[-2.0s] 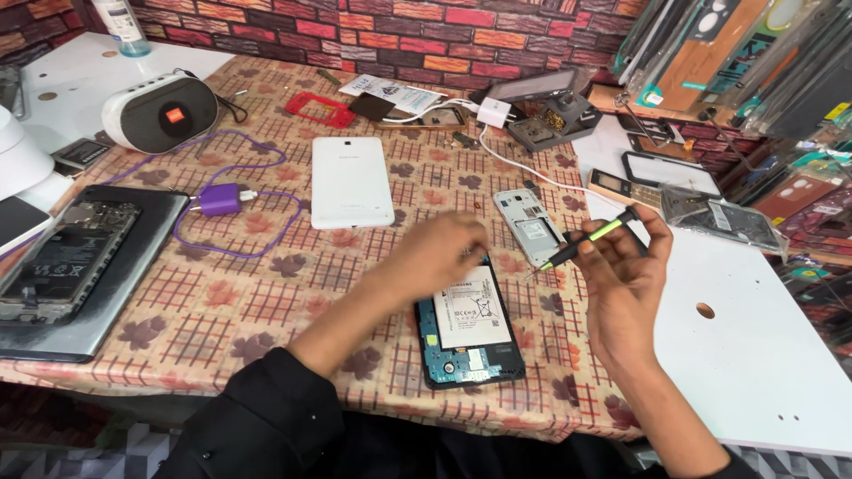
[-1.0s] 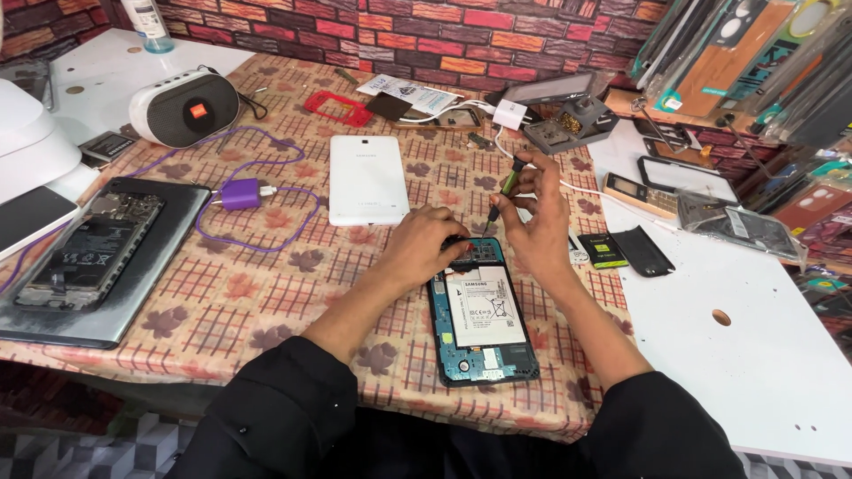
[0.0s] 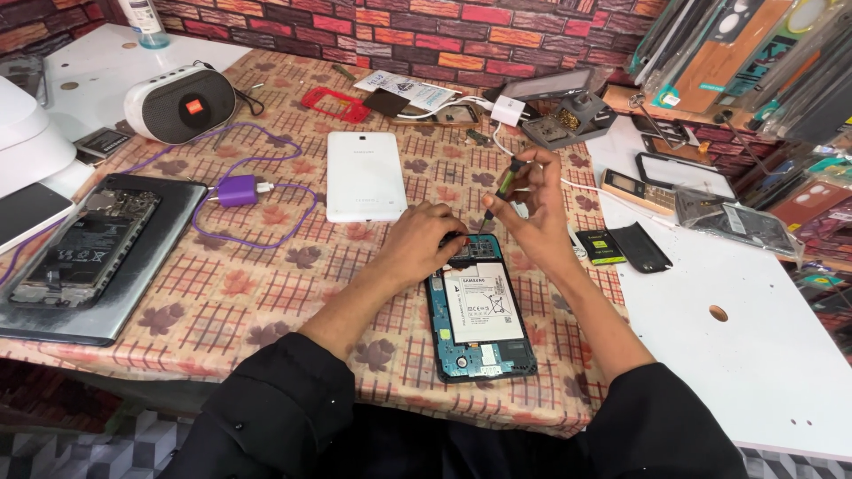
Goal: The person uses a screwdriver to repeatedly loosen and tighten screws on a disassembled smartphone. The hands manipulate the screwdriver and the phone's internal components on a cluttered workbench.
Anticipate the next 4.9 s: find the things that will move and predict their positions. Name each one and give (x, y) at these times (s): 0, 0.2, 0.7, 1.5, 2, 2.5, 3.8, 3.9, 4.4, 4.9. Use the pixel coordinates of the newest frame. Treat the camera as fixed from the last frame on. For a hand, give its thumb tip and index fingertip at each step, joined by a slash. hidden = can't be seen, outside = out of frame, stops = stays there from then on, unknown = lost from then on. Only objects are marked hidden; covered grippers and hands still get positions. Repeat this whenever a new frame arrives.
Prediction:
black and green screwdriver: (502, 189) (497, 188) (503, 188) (503, 186) (568, 165) (569, 168) (540, 218) (547, 239) (550, 245) (548, 222)
left hand: (464, 245)/(461, 235) (464, 245)/(464, 234) (459, 245)/(466, 240) (469, 235)/(471, 229) (465, 232)/(474, 221) (532, 291)/(536, 276) (471, 258)/(466, 244) (471, 259)/(467, 242) (473, 261)/(466, 236) (470, 258)/(478, 218)
right hand: (489, 199)/(521, 156) (493, 199)/(507, 152) (493, 203)/(512, 153) (490, 201)/(521, 149) (560, 171)/(606, 128) (563, 172)/(606, 130) (532, 222)/(529, 174) (538, 247)/(528, 200) (545, 253)/(550, 202) (544, 219)/(566, 173)

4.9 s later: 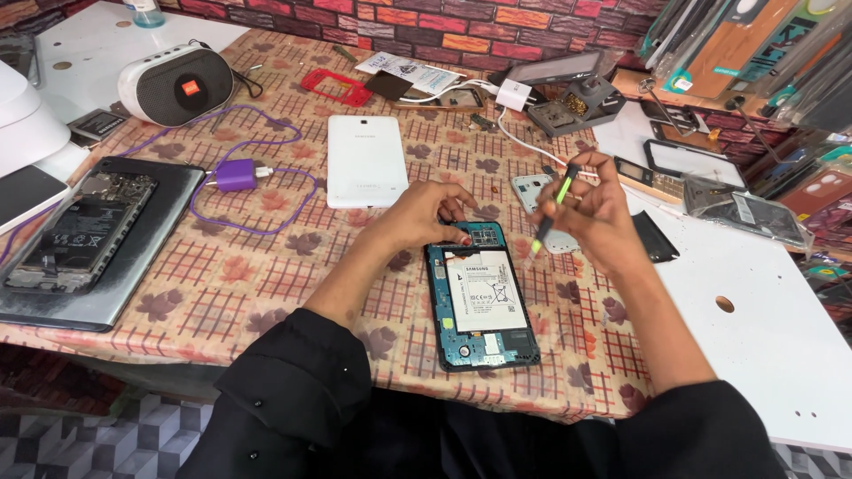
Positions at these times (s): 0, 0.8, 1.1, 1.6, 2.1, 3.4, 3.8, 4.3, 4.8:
black and green screwdriver: (552, 210) (524, 181) (526, 181) (523, 179) (524, 179) (484, 173) (484, 173) (484, 175) (463, 173)
left hand: (472, 246)/(481, 205) (475, 228)/(479, 212) (475, 228)/(475, 218) (472, 226)/(475, 217) (471, 225)/(480, 210) (434, 228)/(448, 201) (433, 229)/(446, 202) (432, 230)/(446, 204) (424, 227)/(446, 202)
right hand: (548, 208)/(572, 160) (516, 169)/(562, 148) (521, 169)/(566, 151) (515, 170)/(563, 151) (516, 171)/(565, 150) (471, 168)/(512, 138) (471, 170)/(512, 140) (471, 172)/(512, 141) (458, 184)/(480, 139)

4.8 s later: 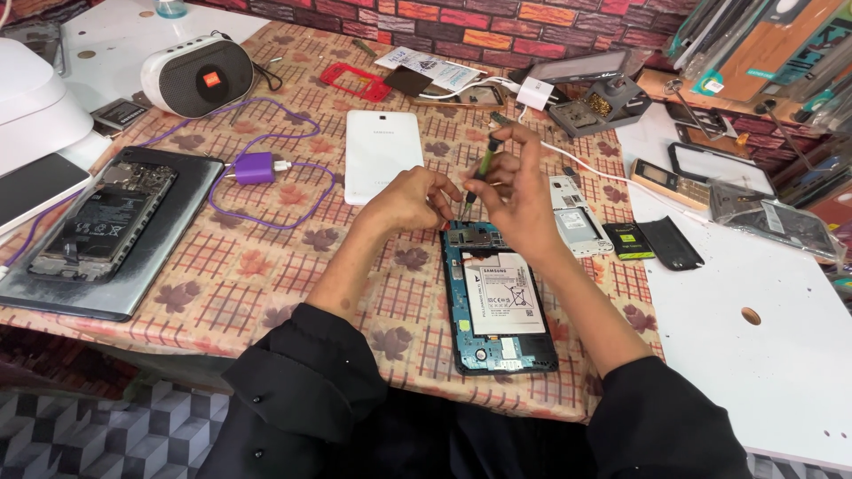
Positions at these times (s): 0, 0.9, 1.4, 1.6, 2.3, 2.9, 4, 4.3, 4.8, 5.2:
black and green screwdriver: (481, 172) (487, 174) (471, 175) (476, 184) (626, 231) (554, 300) (514, 366) (512, 364) (502, 364) (535, 298)
left hand: (439, 225)/(461, 201) (446, 228)/(461, 192) (445, 265)/(473, 161) (447, 267)/(477, 169) (441, 291)/(486, 191) (450, 328)/(497, 203) (460, 371)/(526, 243) (460, 369)/(526, 241) (457, 367)/(523, 242) (460, 369)/(519, 246)
right hand: (475, 183)/(499, 138) (466, 183)/(504, 137) (460, 190)/(486, 143) (456, 196)/(498, 149) (614, 234)/(653, 180) (561, 325)/(557, 314) (528, 377)/(509, 361) (526, 376)/(508, 361) (518, 377)/(504, 359) (545, 332)/(538, 247)

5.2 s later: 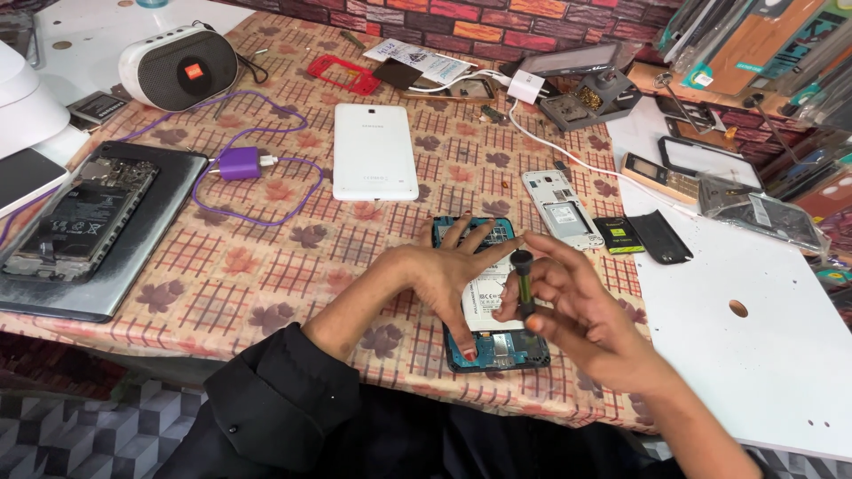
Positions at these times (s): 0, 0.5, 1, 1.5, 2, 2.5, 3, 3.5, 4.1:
black and green screwdriver: (526, 293) (534, 308) (530, 325) (515, 329) (532, 358) (536, 328) (528, 316) (533, 332) (531, 323)
right hand: (536, 327)/(529, 242) (523, 331)/(554, 263) (515, 345)/(547, 290) (509, 357)/(532, 297) (535, 371)/(545, 354) (533, 347)/(557, 305) (520, 332)/(551, 277) (535, 351)/(558, 301) (531, 348)/(563, 305)

